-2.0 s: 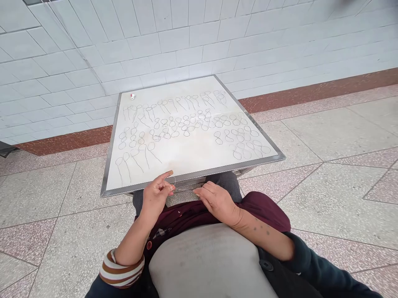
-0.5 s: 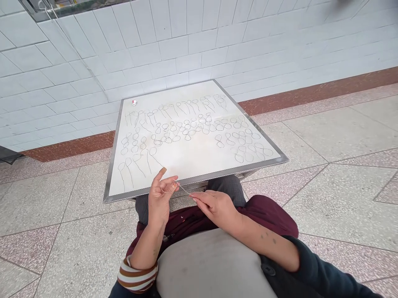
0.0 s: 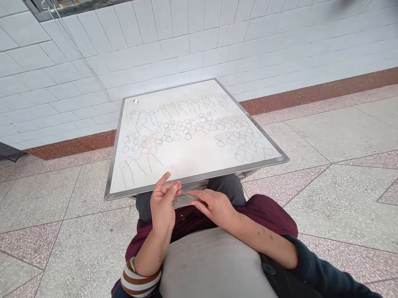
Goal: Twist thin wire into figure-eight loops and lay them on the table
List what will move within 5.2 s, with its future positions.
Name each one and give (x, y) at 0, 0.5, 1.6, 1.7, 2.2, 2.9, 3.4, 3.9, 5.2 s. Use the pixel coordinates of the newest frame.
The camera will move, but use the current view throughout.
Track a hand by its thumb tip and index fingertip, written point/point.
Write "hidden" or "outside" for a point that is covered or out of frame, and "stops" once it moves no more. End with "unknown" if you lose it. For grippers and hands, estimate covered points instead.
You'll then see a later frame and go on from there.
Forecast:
thin wire loop: (185, 193) (187, 192) (182, 192) (181, 191) (180, 192) (183, 197) (187, 192) (185, 200) (167, 154)
left hand: (177, 184)/(170, 174) (183, 188)/(176, 176) (178, 189)/(170, 177) (174, 188)/(167, 176) (167, 188)/(160, 178) (178, 188)/(171, 174) (178, 189)/(171, 175) (174, 187)/(170, 177) (178, 190)/(179, 185)
right hand: (193, 202)/(190, 193) (188, 196)/(184, 194) (196, 199)/(184, 194) (197, 199)/(186, 196) (202, 200)/(192, 199) (191, 205)/(190, 208) (194, 202)/(191, 204) (194, 204)/(190, 203) (174, 161)/(174, 162)

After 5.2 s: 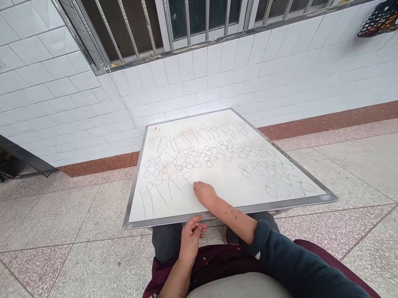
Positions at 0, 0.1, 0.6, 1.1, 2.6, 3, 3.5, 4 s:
thin wire loop: (272, 187) (272, 187) (272, 187) (259, 177) (239, 215) (236, 220) (237, 227) (237, 228)
left hand: (202, 225)/(203, 219) (202, 225)/(203, 219) (201, 222)/(201, 217) (199, 215)/(196, 208) (239, 217)/(227, 198) (232, 220)/(223, 203) stops
right hand: (196, 189)/(196, 190) (195, 189)/(194, 190) (204, 196)/(200, 196) (258, 181)/(255, 179) (243, 212)/(239, 213) (238, 217)/(236, 217) (238, 218)/(234, 221) (237, 223)/(233, 219)

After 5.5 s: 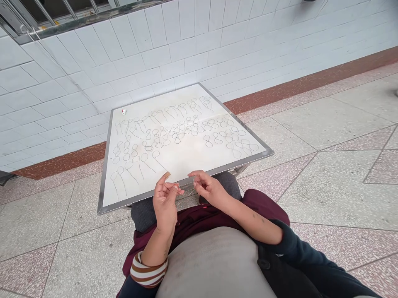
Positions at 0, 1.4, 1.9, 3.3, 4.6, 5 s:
thin wire loop: (186, 186) (175, 193) (172, 183) (163, 187) (171, 178) (174, 181)
left hand: (177, 185)/(168, 173) (164, 183)/(152, 174) (170, 182)/(158, 173) (159, 179)/(148, 172) (171, 180)/(161, 169) (169, 181)/(161, 171)
right hand: (194, 185)/(189, 178) (185, 206)/(182, 194) (173, 191)/(173, 191) (174, 196)/(164, 191) (176, 187)/(170, 178) (177, 189)/(173, 181)

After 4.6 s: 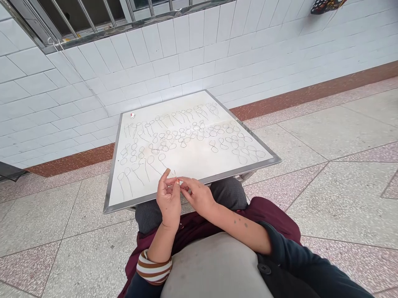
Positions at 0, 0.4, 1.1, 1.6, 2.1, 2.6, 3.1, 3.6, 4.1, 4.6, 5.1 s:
thin wire loop: (177, 180) (180, 183) (180, 185) (183, 187) (180, 188) (177, 188) (177, 192) (173, 194) (173, 195) (174, 195) (170, 199)
left hand: (177, 181)/(168, 170) (176, 182)/(168, 172) (178, 184)/(170, 174) (181, 185)/(173, 175) (179, 186)/(169, 174) (176, 187)/(169, 177) (171, 186)/(162, 179) (163, 186)/(153, 178) (166, 186)/(157, 177) (168, 187)/(159, 178) (157, 186)/(147, 178)
right hand: (182, 189)/(176, 180) (183, 191)/(179, 183) (185, 191)/(181, 188) (185, 191)/(181, 192) (185, 194)/(179, 190) (186, 197)/(177, 191) (184, 198)/(182, 201) (184, 204)/(183, 208) (181, 200)/(176, 205) (182, 204)/(180, 206) (185, 210)/(181, 215)

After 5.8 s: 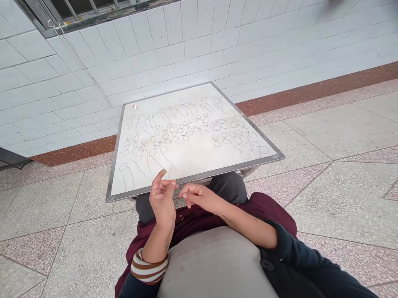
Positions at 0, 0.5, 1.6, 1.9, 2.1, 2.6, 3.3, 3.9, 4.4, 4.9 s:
thin wire loop: (177, 186) (180, 188) (192, 201) (195, 201) (195, 202) (194, 201) (174, 193) (179, 186) (181, 163) (178, 159)
left hand: (173, 180)/(164, 170) (178, 182)/(169, 173) (188, 186)/(180, 174) (188, 187)/(181, 174) (190, 188)/(181, 174) (190, 186)/(181, 174) (165, 181)/(155, 173) (172, 173)/(161, 166) (181, 184)/(177, 176) (181, 185)/(180, 179)
right hand: (183, 195)/(181, 198) (182, 194)/(179, 200) (190, 180)/(187, 180) (190, 180)/(185, 178) (187, 182)/(185, 180) (185, 181)/(185, 181) (181, 200)/(182, 203) (186, 191)/(186, 194) (188, 171)/(188, 173) (183, 164)/(183, 166)

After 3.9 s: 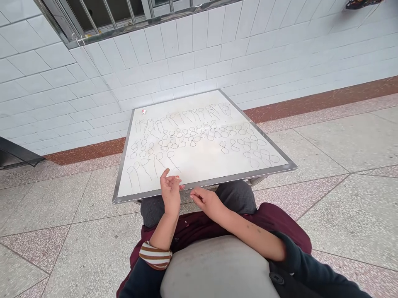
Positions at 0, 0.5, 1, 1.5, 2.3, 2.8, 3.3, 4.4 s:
thin wire loop: (185, 190) (187, 168) (184, 163) (182, 163) stops
thin figure-eight wire: (224, 147) (224, 147) (224, 147) (224, 147) (224, 147) (222, 146) (199, 165) (194, 189)
left hand: (178, 177)/(168, 170) (187, 189)/(183, 180) (187, 190)/(186, 183) (181, 185)/(181, 180) (178, 175)/(173, 170) (179, 174)/(174, 169) (194, 164)/(188, 159) (191, 190)/(185, 179)
right hand: (192, 196)/(192, 200) (195, 176)/(195, 178) (189, 168)/(189, 170) (187, 169)/(188, 169) (218, 152)/(216, 152) (226, 152)/(224, 154) (204, 172)/(199, 172) (197, 189)/(196, 187)

